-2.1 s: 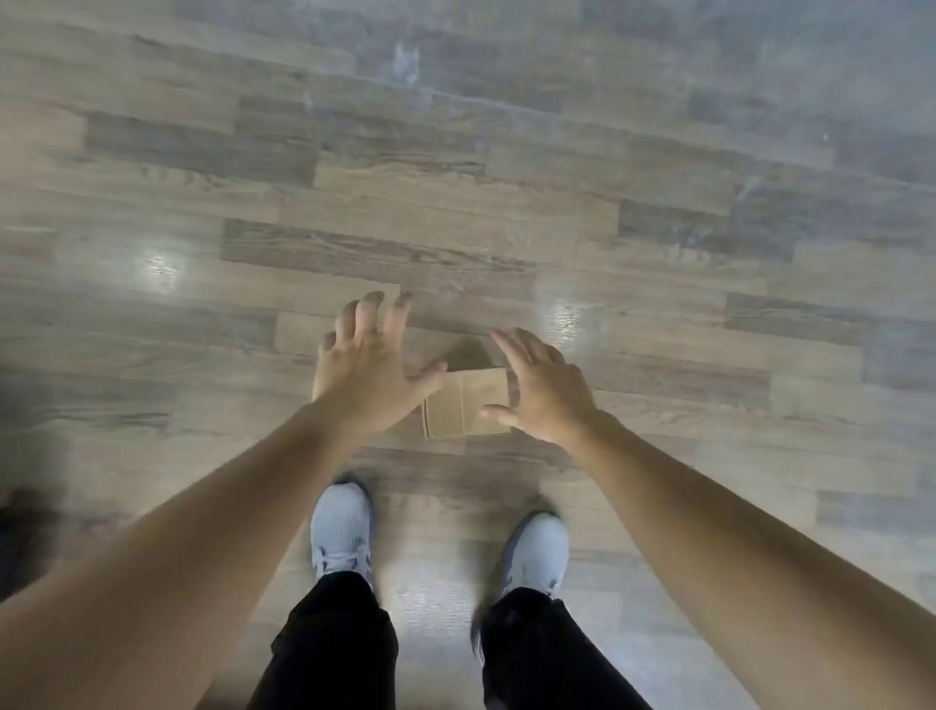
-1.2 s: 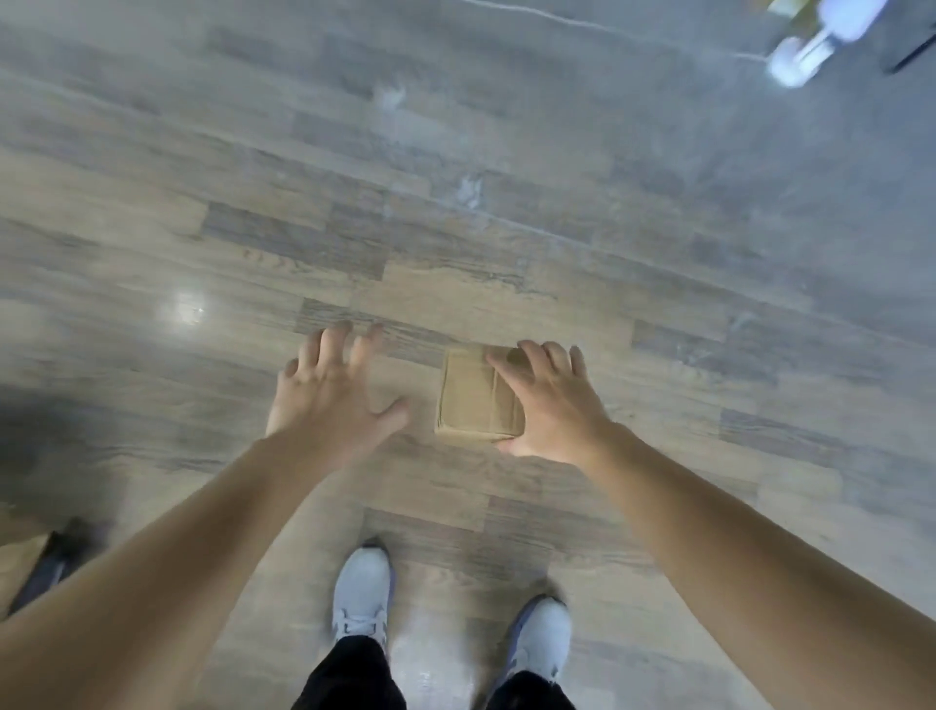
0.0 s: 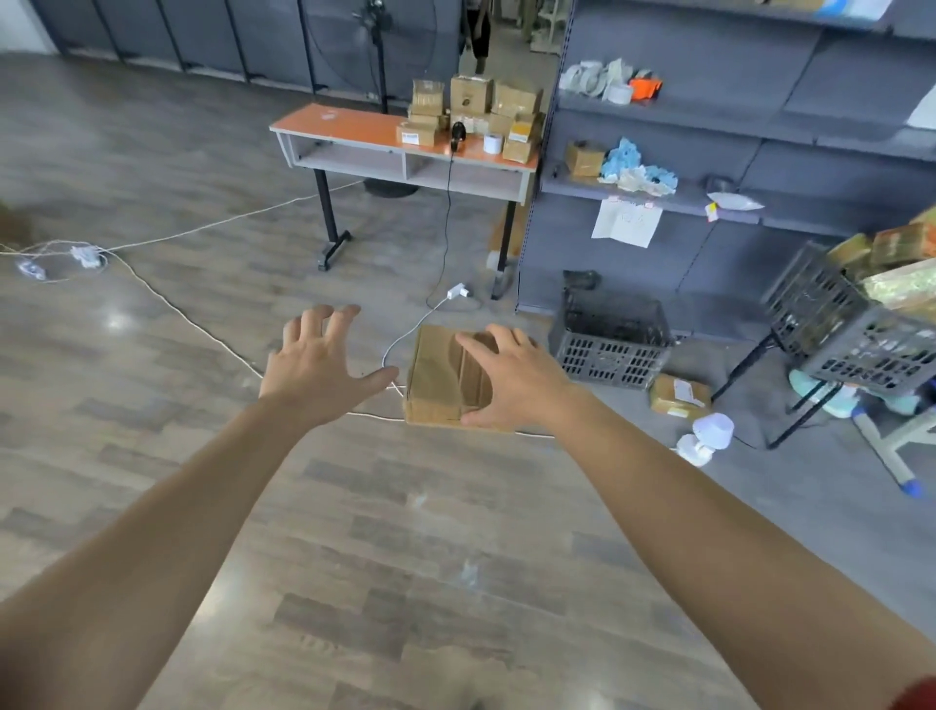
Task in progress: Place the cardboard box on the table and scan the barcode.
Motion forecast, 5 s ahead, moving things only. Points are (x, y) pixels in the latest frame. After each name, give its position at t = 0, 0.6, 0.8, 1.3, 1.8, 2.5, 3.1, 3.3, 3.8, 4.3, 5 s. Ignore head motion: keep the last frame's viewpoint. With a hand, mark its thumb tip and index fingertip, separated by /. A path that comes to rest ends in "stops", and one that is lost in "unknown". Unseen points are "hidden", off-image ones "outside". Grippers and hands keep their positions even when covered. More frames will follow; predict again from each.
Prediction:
small cardboard box with large shipping label: (456, 378) (368, 212) (356, 183) (369, 134) (380, 100) (408, 83) (432, 84) (434, 88) (434, 86) (438, 84) (437, 97)
left hand: (393, 367)/(355, 303) (325, 211)/(294, 175) (322, 177)/(295, 147) (345, 125)/(326, 105) (359, 101)/(344, 84) (393, 82)/(385, 71) (419, 98)/(424, 75) (421, 103)/(433, 79) (427, 93)/(430, 88) (433, 74)/(432, 94) (429, 96)/(429, 106)
right hand: (460, 417)/(461, 328) (374, 244)/(381, 187) (360, 213)/(370, 162) (370, 155)/(379, 119) (381, 119)/(390, 89) (408, 98)/(421, 77) (434, 90)/(443, 89) (436, 88)/(443, 97) (449, 83)/(448, 89) (447, 80)/(453, 94) (447, 103)/(451, 109)

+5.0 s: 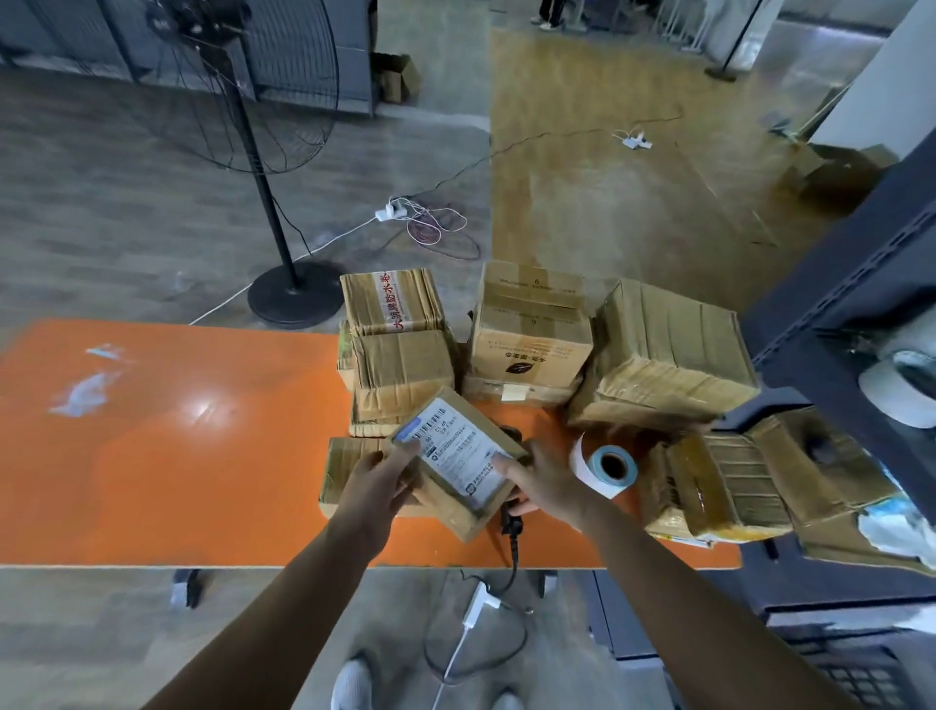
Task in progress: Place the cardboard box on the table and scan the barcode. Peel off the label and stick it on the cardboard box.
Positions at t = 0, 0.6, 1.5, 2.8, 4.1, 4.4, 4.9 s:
small cardboard box with large shipping label: (458, 460) (447, 478) (529, 476) (520, 473) (507, 471) stops
black handheld barcode scanner: (512, 498) (505, 469) (592, 451) (571, 449) (574, 491) stops
left hand: (425, 450)/(423, 454) (427, 458)/(419, 453) (518, 447)/(506, 457) (534, 524)/(487, 451) (532, 484)/(519, 431) (552, 477)/(539, 433) (566, 427)/(583, 402)
right hand: (489, 460)/(495, 447) (505, 462)/(518, 460) (575, 451)/(581, 460) (555, 452)/(554, 462) (584, 463)/(593, 458) (598, 463)/(607, 461) (603, 439)/(589, 431)

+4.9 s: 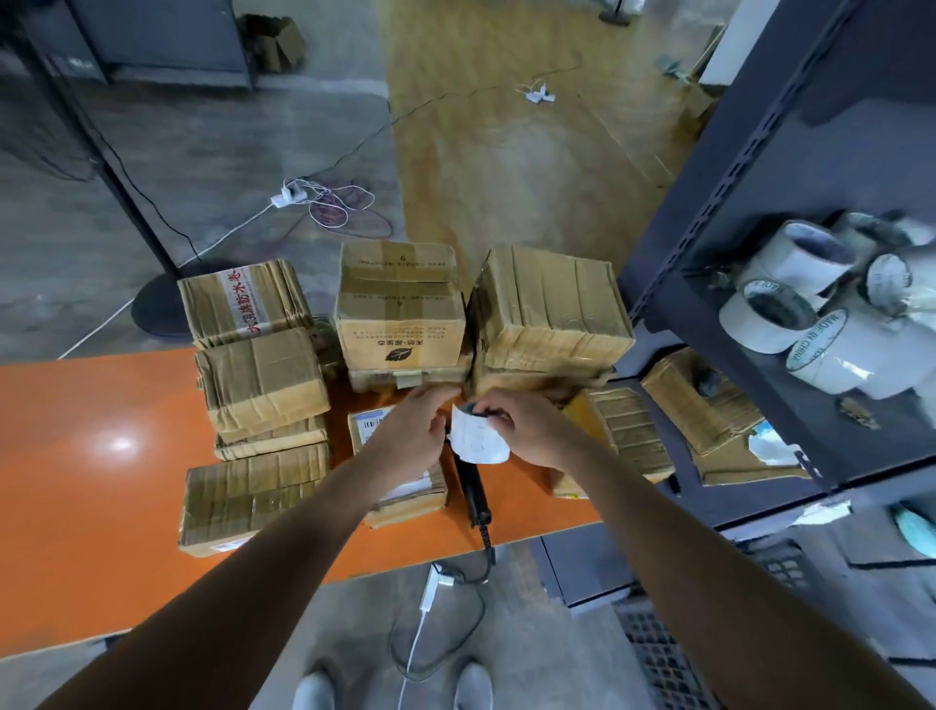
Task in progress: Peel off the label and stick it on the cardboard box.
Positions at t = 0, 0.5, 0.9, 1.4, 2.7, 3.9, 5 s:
roll of white labels with blue backing: (480, 435) (407, 440) (377, 402) (390, 400) (425, 393) (506, 458) (517, 454)
white adhesive label: hidden hidden hidden hidden (419, 399) (457, 443) (399, 439)
left hand: (440, 412)/(459, 382) (404, 420)/(405, 423) (383, 399)/(387, 398) (385, 381)/(390, 386) (399, 378)/(405, 373) (437, 434)/(440, 430) (381, 431)/(368, 421)
right hand: (487, 415)/(475, 409) (422, 391)/(411, 380) (426, 380)/(431, 371) (428, 384)/(430, 364) (449, 376)/(444, 382) (507, 443)/(509, 437) (419, 420)/(423, 438)

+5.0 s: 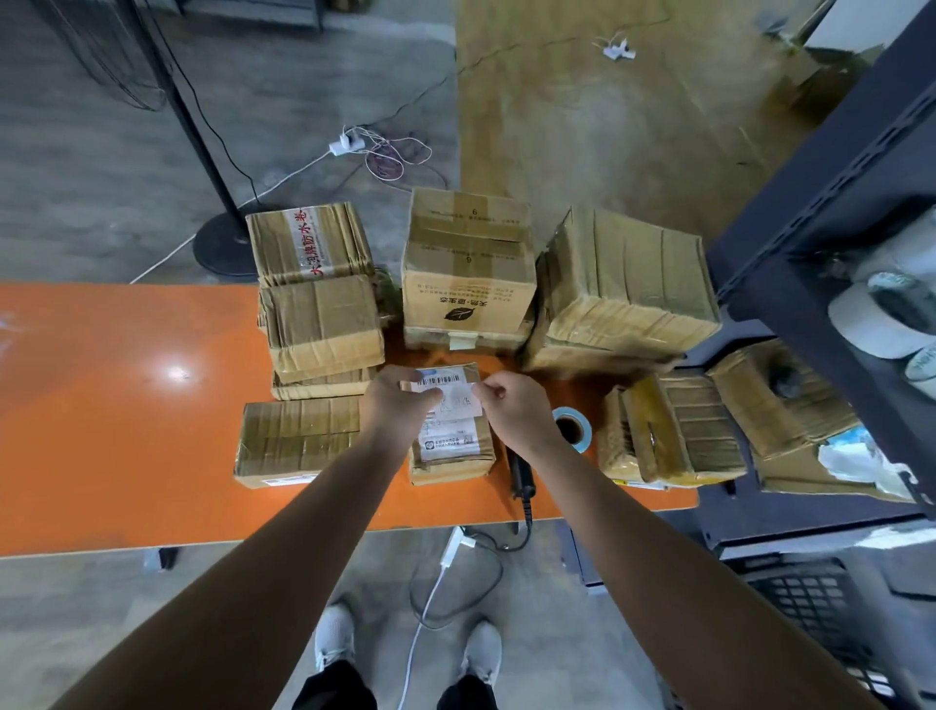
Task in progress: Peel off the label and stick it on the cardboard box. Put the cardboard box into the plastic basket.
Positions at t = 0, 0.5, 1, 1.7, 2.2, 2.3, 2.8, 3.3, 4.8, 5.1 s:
small cardboard box with large shipping label: (448, 425) (448, 425) (444, 420) (451, 413) (481, 415) (493, 416) (584, 553) outside outside outside
white adhesive label: (453, 401) (455, 435) (455, 436) (457, 421) (483, 424) (495, 426) (579, 580) outside outside outside
left hand: (437, 391)/(425, 379) (437, 419)/(422, 406) (432, 424)/(415, 409) (442, 422)/(427, 410) (447, 427)/(459, 405) (460, 412)/(451, 391) (517, 522)/(514, 500) outside outside outside
right hand: (476, 384)/(478, 403) (473, 412)/(479, 431) (471, 412)/(486, 423) (479, 398)/(483, 413) (513, 392)/(520, 398) (526, 395)/(534, 390) (641, 560)/(645, 544) outside outside outside

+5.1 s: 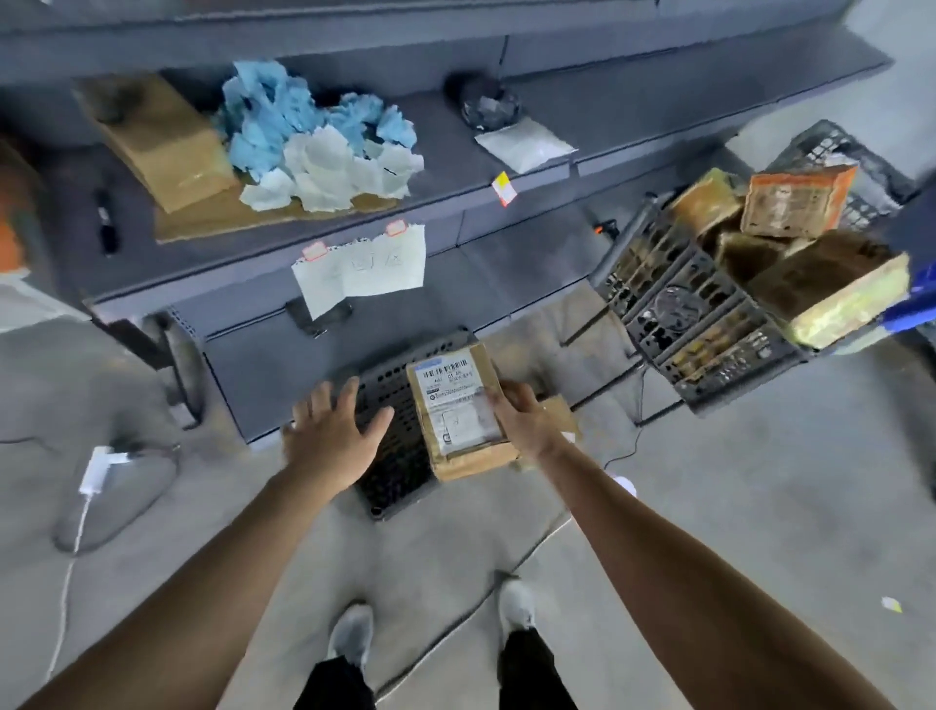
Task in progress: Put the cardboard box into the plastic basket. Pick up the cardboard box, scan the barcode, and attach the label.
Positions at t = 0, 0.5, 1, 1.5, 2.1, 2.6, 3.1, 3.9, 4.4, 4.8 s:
small cardboard box with large shipping label: (461, 410) (390, 427) (362, 436) (364, 446) (364, 446) (364, 446) hidden hidden hidden hidden
white adhesive label: (465, 423) (391, 434) (363, 440) (367, 450) (367, 450) (367, 450) hidden hidden hidden hidden
left hand: (386, 406)/(350, 373) (357, 434)/(327, 419) (355, 433)/(330, 415) (357, 438)/(329, 419) (365, 396)/(287, 350) outside unknown
right hand: (478, 384)/(490, 393) (398, 408)/(407, 406) (369, 422)/(377, 422) (369, 417)/(379, 405) (379, 369)/(387, 322) outside unknown

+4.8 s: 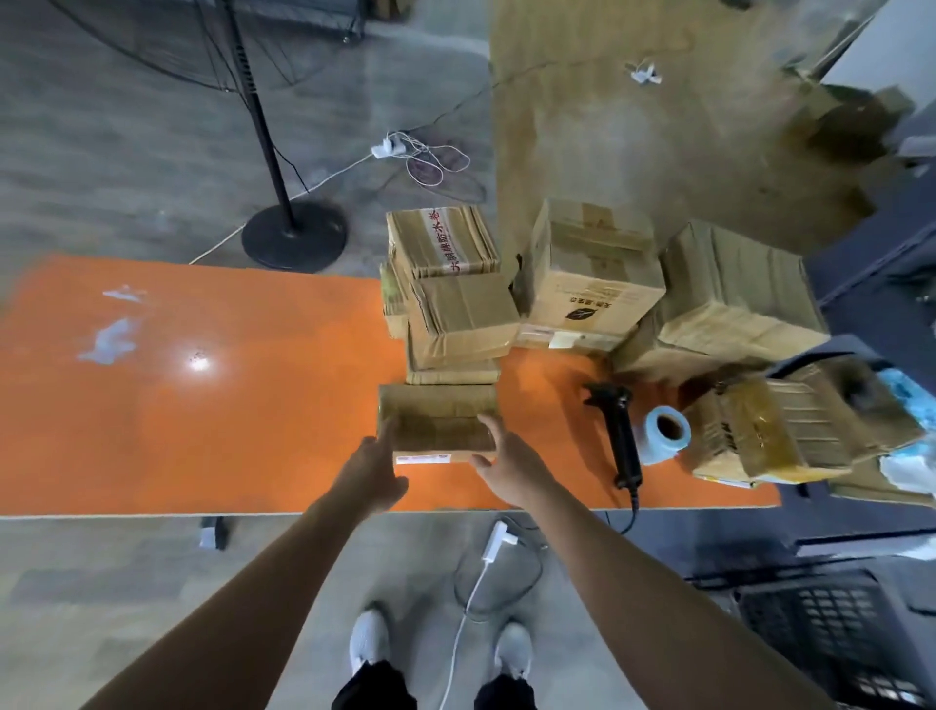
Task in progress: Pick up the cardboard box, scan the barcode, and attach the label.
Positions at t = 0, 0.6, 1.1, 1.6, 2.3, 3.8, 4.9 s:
black handheld barcode scanner: (619, 432) (619, 432) (619, 432) (619, 432) (623, 428) (623, 438) (640, 436)
oblong taped cardboard box with shipping label: (437, 422) (515, 425) (533, 445) (529, 428) (545, 431) (561, 442) (570, 432)
left hand: (403, 477)/(392, 412) (477, 446)/(457, 384) (490, 428)/(479, 415) (511, 471)/(472, 403) (532, 488)/(494, 419) (536, 480)/(522, 404) (615, 462)/(597, 393)
right hand: (472, 453)/(480, 413) (560, 394)/(566, 377) (578, 412)/(588, 397) (592, 419)/(595, 394) (617, 433)/(625, 428) (609, 423)/(610, 443) (647, 424)/(650, 405)

